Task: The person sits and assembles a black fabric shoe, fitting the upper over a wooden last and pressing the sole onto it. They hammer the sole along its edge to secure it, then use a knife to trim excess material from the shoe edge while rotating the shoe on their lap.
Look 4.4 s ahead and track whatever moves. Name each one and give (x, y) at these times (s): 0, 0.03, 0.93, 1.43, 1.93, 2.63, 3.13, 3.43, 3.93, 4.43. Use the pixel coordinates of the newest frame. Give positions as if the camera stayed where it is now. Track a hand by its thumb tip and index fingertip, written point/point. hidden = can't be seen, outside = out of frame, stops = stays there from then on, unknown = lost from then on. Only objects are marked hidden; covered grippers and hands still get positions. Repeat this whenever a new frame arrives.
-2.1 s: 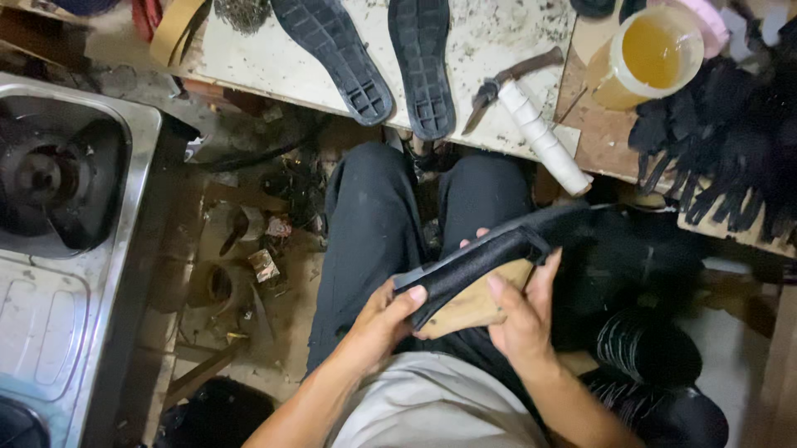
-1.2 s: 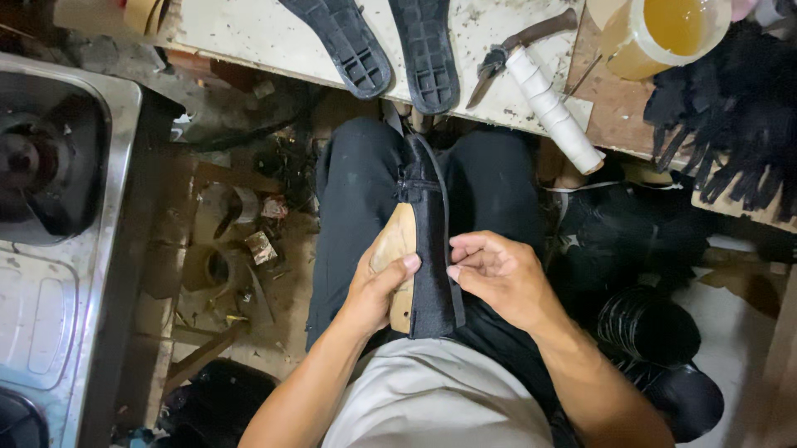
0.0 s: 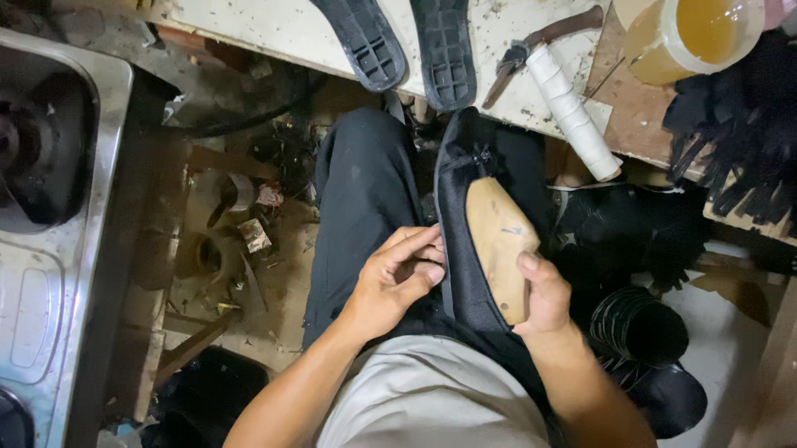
black shoe on wooden last: (483, 227) (485, 226) (485, 232) (483, 236) (484, 234) (492, 237) (552, 264) (443, 284) (434, 285) (433, 278)
left hand: (434, 272)/(439, 225) (438, 276)/(443, 228) (438, 273)/(436, 235) (436, 283)/(440, 234) (434, 241)/(438, 234) (446, 237)/(440, 238) (458, 352)/(405, 210) (372, 234)/(388, 179) (431, 229)/(434, 191) (433, 228)/(438, 190)
right hand: (526, 254)/(483, 222) (529, 253)/(484, 225) (518, 279)/(490, 227) (518, 282)/(495, 231) (522, 274)/(492, 244) (531, 276)/(500, 238) (500, 337)/(528, 230) (480, 309)/(472, 275) (468, 248)/(467, 226) (474, 239)/(475, 223)

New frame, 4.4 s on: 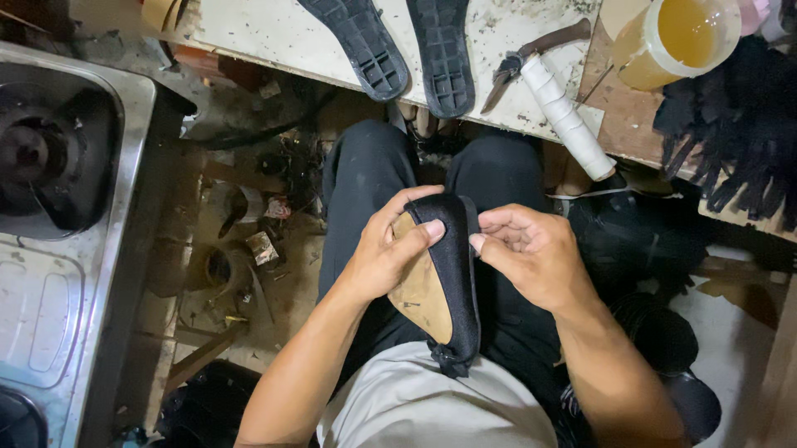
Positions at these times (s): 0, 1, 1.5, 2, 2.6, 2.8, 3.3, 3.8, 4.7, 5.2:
black shoe on wooden last: (438, 280) (344, 93) outside outside outside outside outside outside hidden hidden
black shoe on wooden last: hidden outside outside outside outside (215, 23) (419, 257) (444, 275) (450, 280) (453, 285)
black rubber sole: (441, 44) (441, 44) (441, 44) (441, 44) (441, 44) (441, 44) (433, 17) (524, 149) (466, 295) (470, 302)
left hand: (437, 230)/(442, 195) (329, 165)/(308, 100) outside outside outside (193, 63)/(196, 34) (414, 238)/(390, 201) (388, 236)/(408, 216) (401, 232)/(439, 207) (437, 272)/(446, 225)
right hand: (478, 242)/(478, 226) (495, 272)/(489, 238) (469, 285)/(469, 262) (461, 278)/(467, 260) (472, 287)/(475, 268) (503, 245)/(497, 227) (404, 57)/(440, 21) (560, 155)/(556, 119) (488, 301)/(480, 292) (493, 308)/(484, 295)

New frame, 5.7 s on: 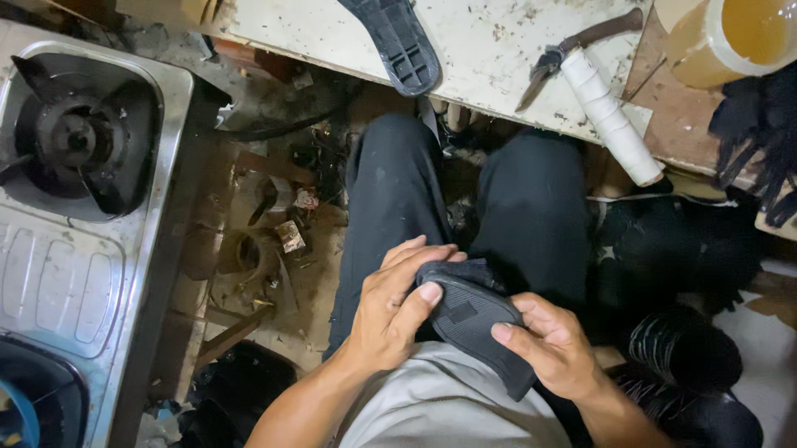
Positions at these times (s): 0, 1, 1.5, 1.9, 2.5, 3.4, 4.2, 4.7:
black shoe on wooden last: (467, 305) (443, 311) (439, 317) (437, 319) (429, 324) (484, 240) stops
black rubber sole: (478, 326) (448, 337) (440, 338) (435, 340) (423, 342) (495, 275) (479, 275) (484, 269)
left hand: (432, 292)/(448, 254) (409, 312)/(416, 287) (409, 322)/(416, 291) (407, 326)/(414, 297) (394, 326)/(399, 308) (415, 295)/(415, 265) (458, 281)/(453, 247) (479, 258)/(470, 228)
right hand: (501, 332)/(494, 315) (465, 339)/(466, 331) (452, 341)/(455, 328) (449, 338)/(451, 326) (438, 347)/(442, 337) (543, 289)/(552, 238) (500, 279)/(508, 239) (493, 274)/(511, 244)

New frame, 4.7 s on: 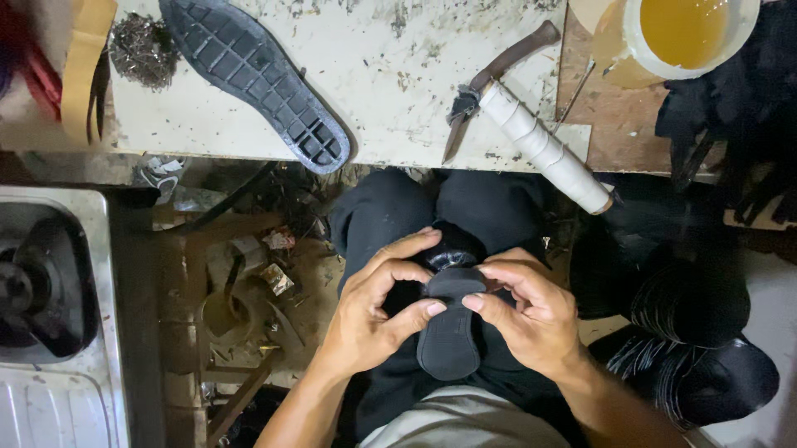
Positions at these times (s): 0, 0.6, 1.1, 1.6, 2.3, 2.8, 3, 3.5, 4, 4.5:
black shoe on wooden last: (453, 280) (457, 293) (457, 304) (442, 334) (446, 355) (414, 360) (409, 356) (400, 369) (412, 371) (414, 368)
black rubber sole: (451, 324) (457, 318) (456, 327) (449, 350) (450, 371) (420, 374) (412, 376) (401, 400) (411, 402) (419, 397)
left hand: (445, 309)/(430, 280) (446, 285)/(424, 270) (461, 304)/(445, 254) (439, 330)/(415, 291) (440, 363)/(431, 332) (412, 361)/(389, 348) (396, 371)/(384, 342) (386, 405)/(368, 382) (394, 407)/(375, 388) (399, 414)/(379, 396)
right hand: (469, 306)/(480, 273) (473, 284)/(481, 262) (480, 293)/(485, 269) (458, 341)/(473, 312) (449, 353)/(464, 333) (426, 363)/(443, 340) (431, 379)/(437, 352) (426, 402)/(419, 397) (438, 399)/(431, 385) (443, 387)/(456, 378)

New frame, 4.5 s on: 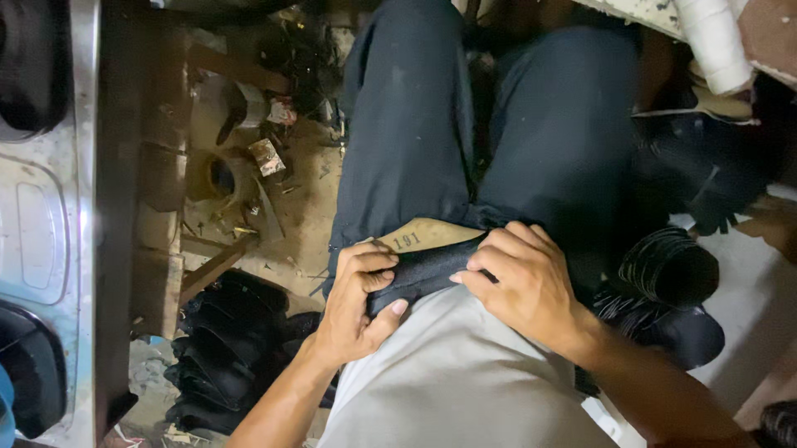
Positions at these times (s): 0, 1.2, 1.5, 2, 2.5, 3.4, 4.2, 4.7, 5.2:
black shoe on wooden last: (430, 259) (475, 258) (472, 263) (467, 270) (434, 219) (472, 247) (489, 251) (489, 265) (483, 275)
black rubber sole: (430, 287) (480, 276) (474, 282) (466, 291) (438, 213) (462, 279) (501, 272) (496, 293) (488, 305)
left hand: (403, 301)/(388, 279) (459, 290)/(467, 232) (452, 296)/(461, 240) (457, 304)/(470, 249) (438, 235)/(379, 147) (442, 298)/(450, 258) (476, 286)/(503, 212) (466, 313)/(495, 246) (470, 329)/(495, 262)
right hand: (456, 282)/(473, 275) (497, 279)/(513, 232) (498, 291)/(503, 251) (486, 302)/(497, 263) (506, 282)/(552, 178) (475, 286)/(500, 274) (492, 289)/(516, 235) (479, 304)/(516, 236) (495, 322)/(499, 256)

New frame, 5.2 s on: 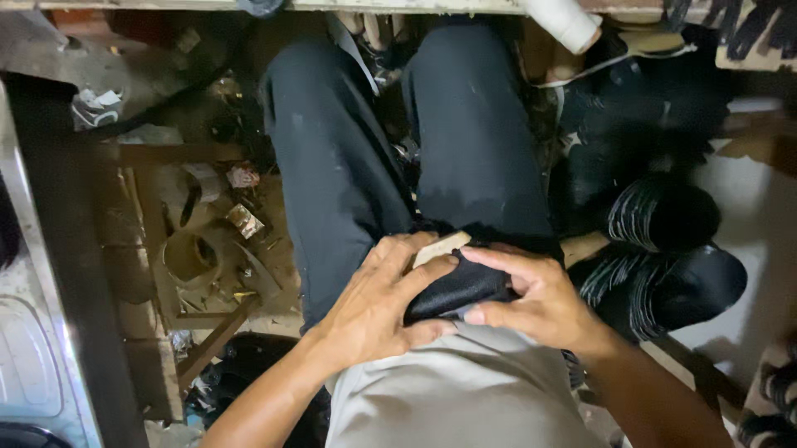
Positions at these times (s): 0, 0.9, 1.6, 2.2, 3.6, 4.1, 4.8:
black shoe on wooden last: (448, 276) (354, 228) (420, 230) (429, 241) (432, 221) (469, 282) (450, 288)
black rubber sole: (461, 305) (350, 219) (445, 225) (457, 230) (460, 224) (491, 283) hidden
hammer with white wrapped handle: (560, 19) (560, 19) (521, 101) (518, 251) (518, 149) (592, 276) (613, 312)
left hand: (446, 334)/(449, 262) (221, 236)/(221, 166) (390, 124)/(411, 120) (427, 132)/(430, 139) (475, 200)/(449, 125) (491, 311)/(496, 259) (544, 384)/(575, 287)
right hand: (476, 319)/(463, 252) (472, 227)/(447, 230) (516, 66)/outside (486, 245)/(481, 222) (503, 153)/(483, 133) (562, 288)/(543, 248) (550, 299)/(535, 240)

